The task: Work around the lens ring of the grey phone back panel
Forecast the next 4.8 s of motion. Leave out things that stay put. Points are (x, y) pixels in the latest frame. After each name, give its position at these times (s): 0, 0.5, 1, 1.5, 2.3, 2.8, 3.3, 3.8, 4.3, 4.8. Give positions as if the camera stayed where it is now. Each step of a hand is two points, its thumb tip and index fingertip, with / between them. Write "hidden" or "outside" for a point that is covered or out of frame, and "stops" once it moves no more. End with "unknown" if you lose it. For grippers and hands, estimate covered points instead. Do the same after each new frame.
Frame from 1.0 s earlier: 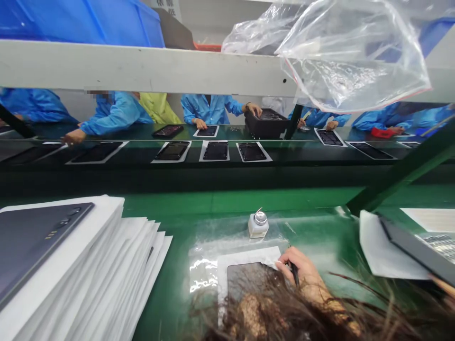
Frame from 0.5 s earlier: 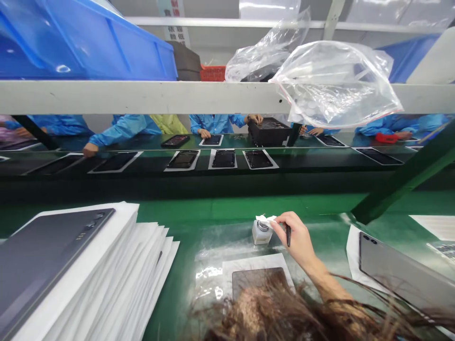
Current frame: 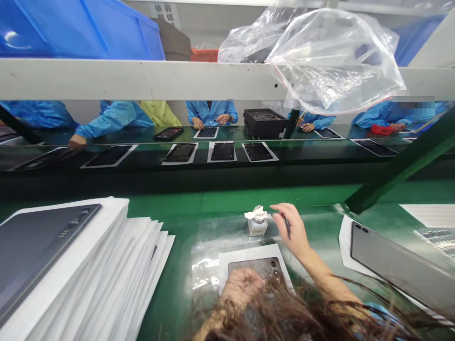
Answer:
black tweezers: (287, 224) (308, 270) (305, 275) (307, 275) (310, 270) (301, 258) (301, 259) (301, 259) (305, 259) (312, 278)
clear plastic film sheet: hidden (261, 285) (262, 290) (262, 292) (263, 292) (268, 293) stops
right hand: (276, 217)/(270, 213) (293, 272)/(297, 273) (288, 286)/(293, 286) (288, 286)/(295, 286) (291, 273)/(301, 277) (281, 256)/(290, 262) (280, 256)/(290, 263) (280, 255)/(289, 263) (285, 254)/(293, 259) (295, 292)/(302, 292)

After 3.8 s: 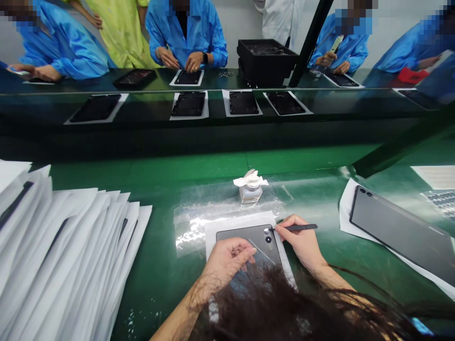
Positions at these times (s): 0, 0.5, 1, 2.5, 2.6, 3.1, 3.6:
black tweezers: (296, 227) (302, 227) (308, 248) (298, 237) stops
left hand: (255, 249)/(254, 256) (255, 249)/(253, 255) (255, 248)/(250, 254) (262, 266)/(261, 274) stops
right hand: (273, 224)/(282, 230) (279, 222)/(286, 227) (288, 262)/(294, 261) (276, 234)/(285, 239) stops

